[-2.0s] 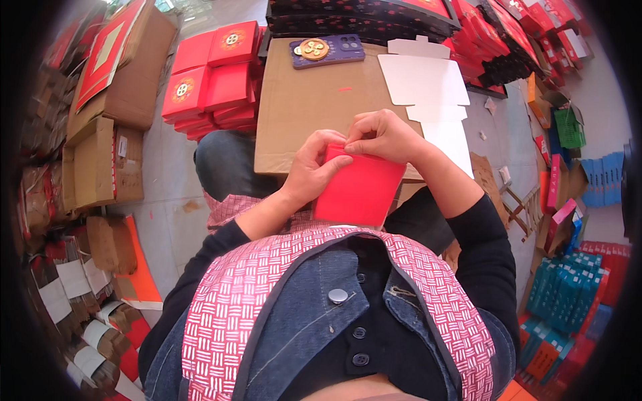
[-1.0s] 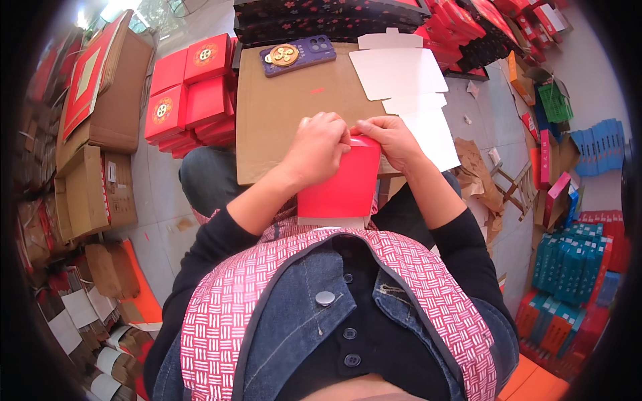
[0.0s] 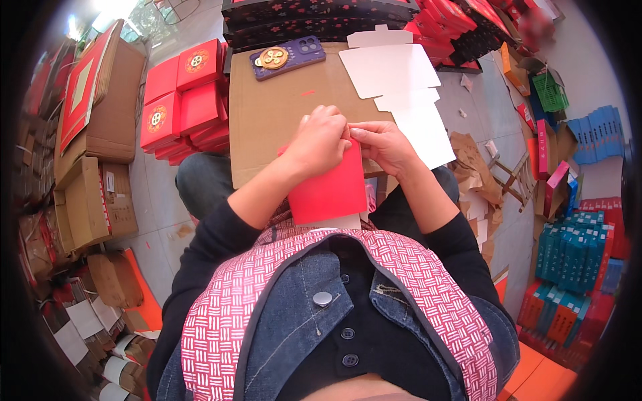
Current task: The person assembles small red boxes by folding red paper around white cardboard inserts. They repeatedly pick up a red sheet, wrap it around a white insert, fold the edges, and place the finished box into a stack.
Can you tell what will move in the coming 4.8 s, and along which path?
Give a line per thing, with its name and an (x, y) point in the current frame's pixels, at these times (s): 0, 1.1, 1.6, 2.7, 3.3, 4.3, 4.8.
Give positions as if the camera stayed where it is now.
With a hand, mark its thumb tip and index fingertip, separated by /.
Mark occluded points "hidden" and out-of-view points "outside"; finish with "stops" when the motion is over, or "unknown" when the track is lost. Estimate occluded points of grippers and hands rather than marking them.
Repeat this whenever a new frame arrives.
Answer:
red cardboard gift box: (328, 184) (322, 186) (328, 166) (315, 132) (332, 125) (339, 135) (332, 195)
small white wrapped packet: hidden hidden hidden (469, 180) (390, 131) hidden hidden
left hand: (344, 141)/(338, 138) (305, 151)/(302, 156) (321, 133)/(317, 114) (289, 102)/(289, 95) (294, 103)/(316, 93) (308, 99)/(312, 94) (303, 154)/(311, 156)
right hand: (354, 128)/(343, 128) (346, 151)/(343, 141) (421, 142)/(427, 126) (461, 182)/(470, 176) (426, 98)/(401, 63) (379, 124)/(380, 103) (380, 164)/(375, 159)

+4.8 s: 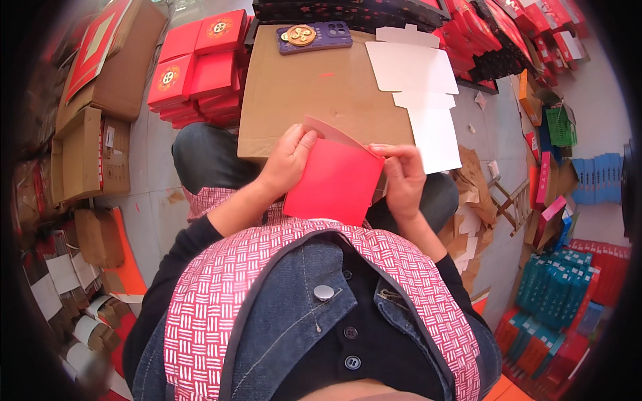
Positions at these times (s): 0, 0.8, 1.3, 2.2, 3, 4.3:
left hand: (312, 133)/(319, 137) (327, 150)/(309, 122) (327, 156)/(320, 116) (329, 154)/(322, 141) (321, 146)/(317, 134) (334, 158)/(331, 145)
right hand: (388, 155)/(383, 151) (356, 139)/(340, 123) (355, 143)/(342, 127) (347, 138)/(337, 130) (368, 135)/(361, 130) (370, 139)/(359, 142)

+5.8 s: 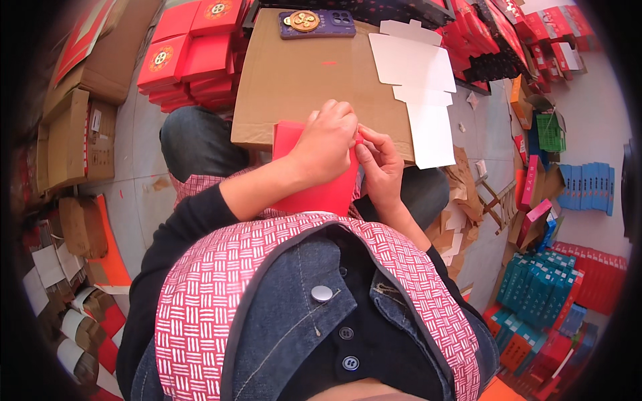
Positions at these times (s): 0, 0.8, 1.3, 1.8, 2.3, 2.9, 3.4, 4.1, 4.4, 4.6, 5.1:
red cardboard gift box: (319, 183) (308, 168) (305, 171) (302, 172) (311, 169) (293, 184) (305, 162) (282, 139) (238, 105) (217, 69) (212, 57)
left hand: (349, 140)/(347, 136) (267, 116)/(293, 115) (269, 125)/(286, 129) (269, 125)/(281, 131) (303, 169)/(297, 119) (306, 166)/(299, 125) (291, 149)/(278, 102) (234, 95)/(278, 96) (200, 104)/(201, 70) (182, 87)/(187, 72) (201, 63)/(199, 67)
right hand: (358, 149)/(360, 132) (366, 149)/(361, 134) (366, 147)/(354, 135) (359, 145)/(348, 129) (367, 152)/(359, 142) (303, 150)/(286, 136) (345, 143)/(343, 95) (319, 190)/(312, 192) (299, 109)/(320, 60) (250, 67)/(261, 50) (284, 78)/(289, 55)

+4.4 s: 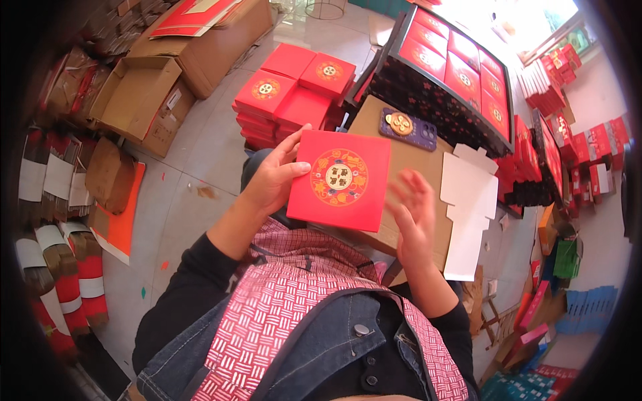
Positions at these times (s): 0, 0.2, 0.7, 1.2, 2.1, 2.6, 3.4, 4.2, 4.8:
red cardboard gift box: (339, 180) (329, 138) (312, 113) (311, 100) stops
red and white cardboard box blank: hidden hidden hidden hidden (458, 227) (457, 229) (458, 226) (461, 275) (407, 268)
stack of flat white box blanks: (467, 203) (467, 203) (467, 203) (467, 203) (449, 219) (447, 221) (463, 205) stops
left hand: (310, 163)/(314, 131) (294, 137)/(298, 122) (300, 114)/(296, 115) (302, 106)/(294, 110) (407, 231)/(413, 235) (404, 227)/(410, 227) (411, 241)/(427, 223) (447, 240)/(444, 230) (419, 253)/(421, 237)
right hand: (388, 209)/(413, 173) (357, 153)/(365, 138) (376, 171)/(384, 152) (421, 251)/(431, 240) (436, 327)/(442, 318) (423, 280)/(431, 274) (430, 264)/(430, 265) (451, 247)/(455, 230) (452, 236)/(432, 237)

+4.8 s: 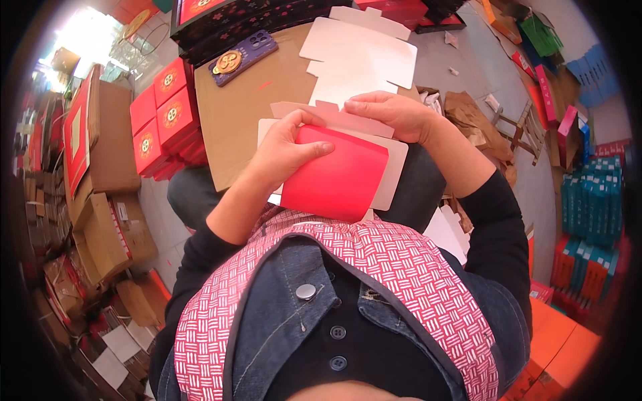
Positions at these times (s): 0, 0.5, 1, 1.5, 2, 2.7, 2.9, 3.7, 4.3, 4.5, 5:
red and white cardboard box blank: (335, 168) (320, 174) (316, 177) (310, 179) (308, 180) (299, 177) (296, 177) (292, 172) (292, 157) stops
left hand: (330, 145)/(323, 128) (312, 149)/(304, 139) (300, 157)/(292, 148) (298, 159)/(285, 147) (296, 158)/(287, 150) (277, 143)/(284, 144) (277, 144)/(284, 145) (254, 129)/(248, 126) (243, 128)/(255, 113) (249, 127)/(263, 116) (262, 115)/(271, 106)
right hand: (349, 100)/(338, 117) (297, 120)/(296, 131) (322, 136)/(303, 124) (313, 140)/(293, 129) (313, 143)/(296, 133) (318, 140)/(299, 132) (321, 143)/(301, 135) (321, 136)/(301, 117) (318, 109)/(311, 108) (324, 108)/(317, 103) (289, 78)/(295, 89)

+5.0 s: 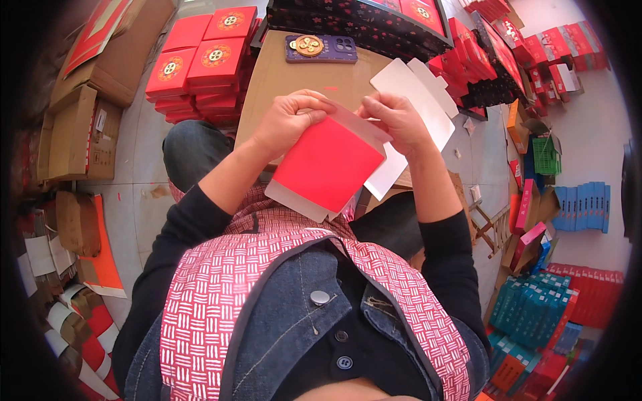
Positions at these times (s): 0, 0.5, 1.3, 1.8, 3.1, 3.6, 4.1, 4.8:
red and white cardboard box blank: (328, 163) (325, 163) (319, 165) (323, 168) (314, 158) (342, 156) (335, 146) (303, 125)
left hand: (321, 114)/(334, 112) (318, 116)/(329, 114) (318, 113)/(321, 110) (340, 128)/(336, 121) (332, 110)/(332, 94) (330, 111)/(326, 101) (331, 91)/(336, 96) (310, 81)/(310, 89)
right hand: (366, 100)/(362, 111) (348, 112)/(337, 108) (342, 113)/(333, 111) (357, 126)/(347, 123) (359, 135)/(358, 119) (391, 136)/(392, 111) (449, 175)/(453, 159) (382, 203)/(387, 206)

